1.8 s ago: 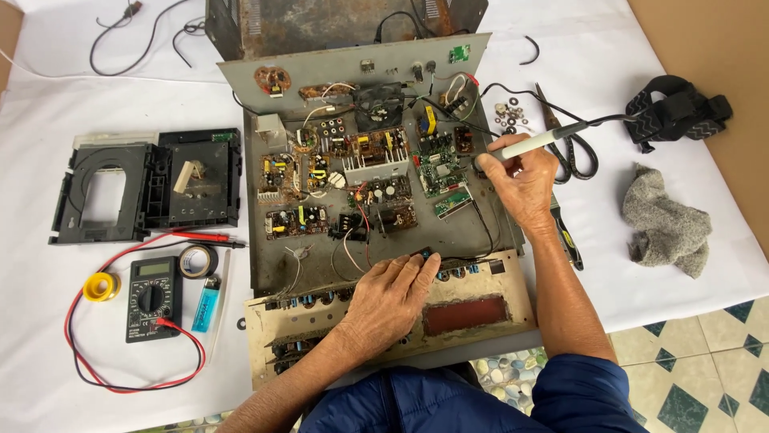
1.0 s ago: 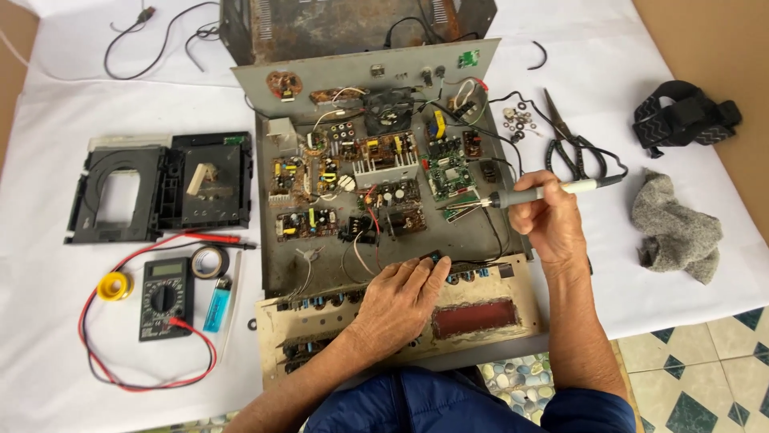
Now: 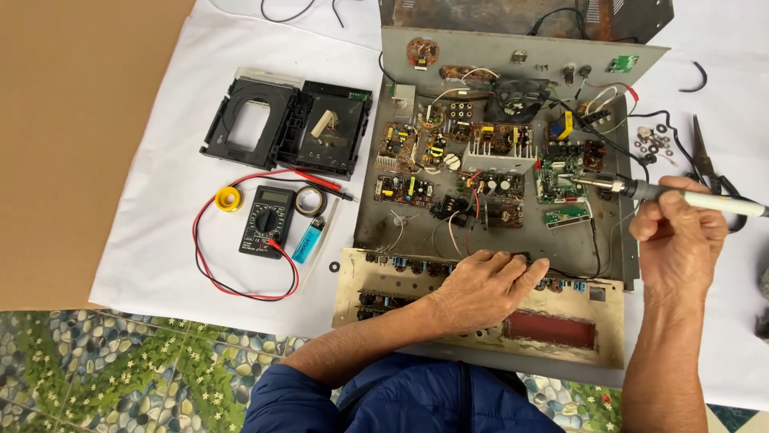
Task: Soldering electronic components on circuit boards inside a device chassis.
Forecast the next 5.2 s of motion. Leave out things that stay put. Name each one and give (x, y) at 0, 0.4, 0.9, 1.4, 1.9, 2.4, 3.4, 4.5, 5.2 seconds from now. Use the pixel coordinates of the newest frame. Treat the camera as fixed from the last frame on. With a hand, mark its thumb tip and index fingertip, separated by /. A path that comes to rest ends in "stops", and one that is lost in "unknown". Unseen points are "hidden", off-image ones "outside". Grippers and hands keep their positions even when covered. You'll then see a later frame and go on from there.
white-handled soldering iron: (675, 196) (701, 194) (677, 206) (685, 202) (677, 203) (678, 208) (663, 198) (630, 152) (636, 156)
left hand: (524, 279)/(543, 262) (528, 279)/(549, 266) (518, 299)/(547, 267) (518, 300)/(546, 263) (561, 270)/(607, 221) (519, 213)/(540, 194) (522, 211)/(540, 198) (518, 225)/(536, 206) (533, 221)/(545, 198)
right hand: (666, 190)/(667, 186) (667, 185)/(673, 184) (646, 194)/(648, 193) (662, 189)/(663, 185) (650, 190)/(654, 186) (653, 191)/(655, 189) (632, 187)/(636, 184) (603, 159)/(610, 155) (606, 160)/(614, 156)

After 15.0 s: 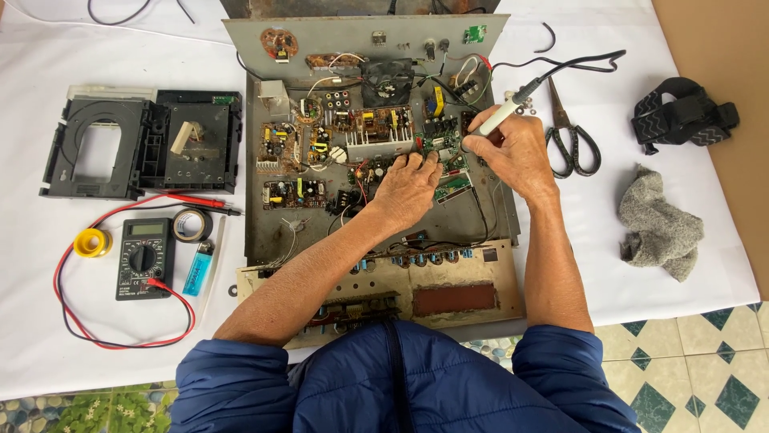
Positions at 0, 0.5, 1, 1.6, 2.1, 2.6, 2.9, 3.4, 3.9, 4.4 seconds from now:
white-handled soldering iron: (493, 121) (495, 121) (497, 121) (499, 119) (499, 120) (502, 119) (502, 119) (499, 118) (521, 140) (540, 144)
right hand: (464, 138)/(474, 131) (467, 138)/(477, 131) (471, 137)/(478, 130) (471, 137)/(480, 130) (473, 135)/(482, 128) (474, 135)/(484, 127) (474, 133)/(483, 124) (473, 133)/(481, 125) (490, 146)/(498, 140) (506, 145)/(511, 143)

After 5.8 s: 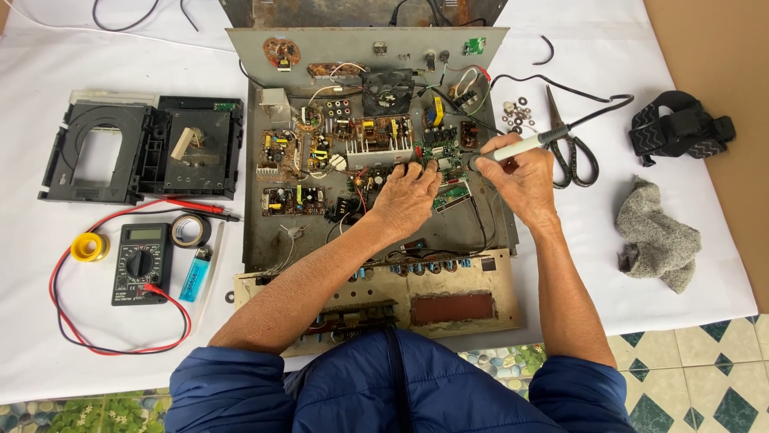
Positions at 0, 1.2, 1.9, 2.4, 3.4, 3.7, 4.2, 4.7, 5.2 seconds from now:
white-handled soldering iron: (509, 150) (515, 167) (522, 168) (520, 166) (506, 163) (498, 164) (510, 160) (515, 162) (508, 161)

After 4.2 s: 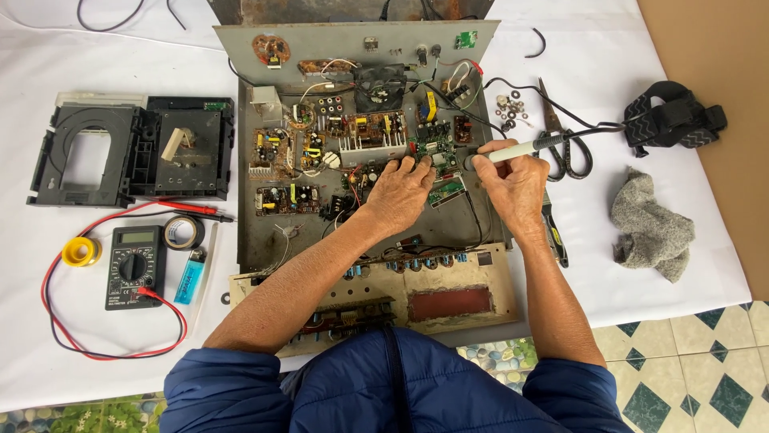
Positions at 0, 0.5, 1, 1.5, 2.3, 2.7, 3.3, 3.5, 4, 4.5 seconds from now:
left hand: (419, 205)/(431, 172) (419, 202)/(432, 172) (419, 204)/(431, 172) (420, 203)/(432, 171) (420, 206)/(431, 172) (420, 206)/(431, 172) (420, 206)/(431, 172) (424, 208)/(430, 172) (408, 237)/(409, 198) (255, 269)/(233, 235)

